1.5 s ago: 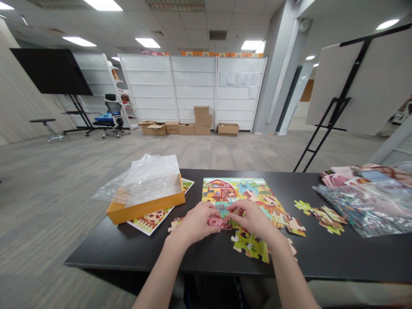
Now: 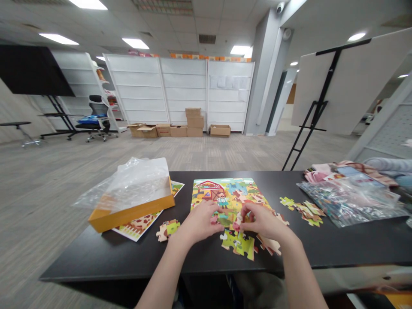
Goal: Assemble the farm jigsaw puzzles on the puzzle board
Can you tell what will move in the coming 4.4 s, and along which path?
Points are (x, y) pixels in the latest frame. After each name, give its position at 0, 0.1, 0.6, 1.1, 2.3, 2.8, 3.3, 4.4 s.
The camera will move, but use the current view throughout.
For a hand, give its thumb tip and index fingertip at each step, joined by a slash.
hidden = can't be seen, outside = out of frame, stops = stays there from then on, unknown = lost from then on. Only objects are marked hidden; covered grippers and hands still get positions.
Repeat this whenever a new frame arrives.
pink patterned jigsaw piece: (238, 223) (237, 223) (235, 207) (223, 198) (226, 197) hidden hidden hidden
left hand: (222, 228)/(224, 216) (225, 224)/(226, 216) (230, 218)/(237, 201) (220, 203)/(221, 190) (226, 203)/(228, 191) (228, 213)/(226, 210) (227, 214)/(227, 210) (233, 224)/(232, 216)
right hand: (241, 226)/(244, 220) (241, 223)/(244, 220) (239, 202)/(240, 202) (241, 200)/(235, 196) (230, 194)/(233, 195) (236, 198)/(234, 194) (235, 198)/(232, 193) (262, 196)/(259, 195)

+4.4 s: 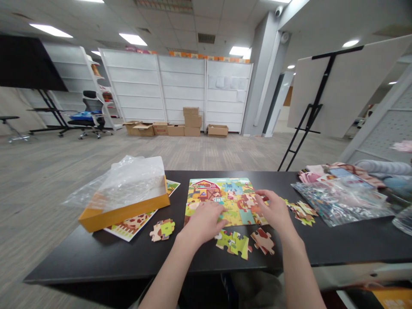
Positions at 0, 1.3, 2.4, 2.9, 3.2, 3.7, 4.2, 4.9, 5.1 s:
lime green jigsaw piece: (240, 245) (231, 208) (229, 207) (227, 204) (226, 206) (222, 203) (223, 201) (240, 200) (240, 200)
left hand: (228, 223)/(227, 215) (226, 211)/(228, 196) (227, 219)/(228, 205) (223, 213)/(225, 197) (222, 216)/(225, 200) (219, 210)/(222, 195) (215, 209)/(220, 192) (208, 206)/(213, 195) (209, 206)/(213, 197)
right hand: (257, 196)/(254, 195) (236, 210)/(240, 215) (236, 211)/(236, 201) (235, 209)/(238, 204) (233, 212)/(236, 209) (228, 209)/(231, 206) (230, 207)/(233, 205) (246, 202)/(248, 203) (247, 202)/(247, 202)

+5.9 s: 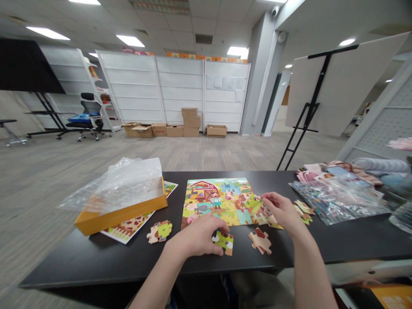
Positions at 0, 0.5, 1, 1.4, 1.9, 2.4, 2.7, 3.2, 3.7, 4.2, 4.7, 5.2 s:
lime green jigsaw piece: (254, 204) (251, 200) (246, 202) (246, 203) (254, 203) (247, 197) (243, 200) (225, 206) (220, 204) (223, 192) (230, 187) (224, 185)
green jigsaw piece with white and brown patches: (223, 242) (220, 191) (225, 184) (226, 185) (230, 196) (237, 212) (238, 223) (238, 223) (237, 223) (246, 208) (253, 201) (254, 205)
left hand: (223, 256)/(229, 236) (225, 199)/(227, 184) (227, 190)/(227, 178) (227, 190)/(228, 179) (232, 191)/(236, 182) (236, 218)/(239, 194) (237, 232)/(238, 199) (223, 216)/(224, 202) (216, 215)/(220, 196) (220, 198)/(222, 183) (232, 193)/(231, 183) (224, 188)/(225, 182)
right hand: (261, 199)/(261, 201) (259, 196)/(257, 198) (255, 195)/(252, 198) (256, 197)/(254, 200) (264, 200)/(261, 202) (255, 195)/(254, 194) (250, 198)/(251, 198) (232, 208)/(233, 207) (242, 232)/(237, 218) (248, 213)/(247, 205) (257, 209)/(257, 203) (256, 212)/(255, 206)

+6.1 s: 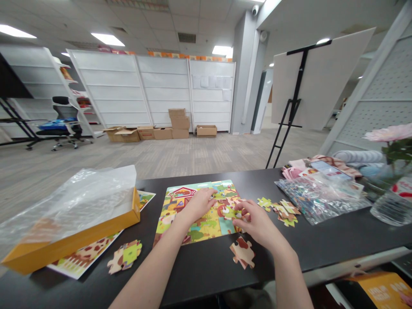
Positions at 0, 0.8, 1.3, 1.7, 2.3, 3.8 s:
lime green jigsaw piece: (218, 196) (219, 194) (221, 196) (209, 194) (189, 216) (176, 205)
green jigsaw piece with white and brown patches: (232, 212) (231, 212) (236, 202) (226, 195) (207, 214) (228, 192)
left hand: (215, 200)/(218, 194) (216, 200)/(218, 192) (221, 200)/(224, 195) (220, 198)/(221, 196) (203, 219)/(203, 218) (189, 208)/(185, 200)
right hand: (236, 219)/(235, 214) (236, 220)/(234, 214) (239, 207)/(239, 201) (232, 202)/(232, 190) (214, 219)/(205, 206) (233, 194)/(231, 191)

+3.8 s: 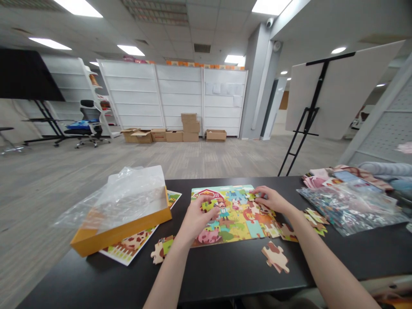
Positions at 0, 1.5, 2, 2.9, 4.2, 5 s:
lime green jigsaw piece: (209, 204) (217, 207) (216, 208) (214, 207) (227, 206) (246, 195)
left hand: (222, 208)/(215, 201) (227, 208)/(223, 202) (226, 209)/(223, 203) (223, 208)/(221, 203) (234, 213)/(229, 201) (249, 201)/(247, 198)
right hand: (257, 199)/(253, 195) (258, 198)/(249, 193) (259, 197)/(249, 192) (252, 202)/(249, 206) (251, 198)/(248, 195) (254, 198)/(248, 195)

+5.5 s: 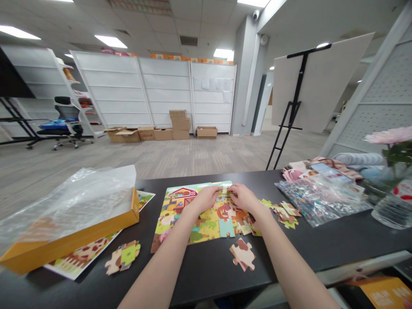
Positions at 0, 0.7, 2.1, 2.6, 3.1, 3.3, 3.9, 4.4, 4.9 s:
brown and beige jigsaw piece: (225, 211) (225, 211) (227, 203) (227, 203) (221, 202) stops
left hand: (216, 193)/(222, 191) (215, 198)/(213, 192) (225, 216)/(228, 209) (221, 202)/(223, 194) (206, 200)/(210, 197) (207, 203)/(211, 202) (209, 204)/(212, 203) (215, 204)/(213, 201) (217, 206)/(218, 201)
right hand: (232, 194)/(227, 191) (232, 194)/(227, 192) (230, 192)/(227, 194) (225, 194)/(224, 195) (226, 198)/(227, 197) (225, 199)/(226, 198) (224, 199)/(225, 198) (224, 203)/(223, 200) (225, 203)/(223, 202)

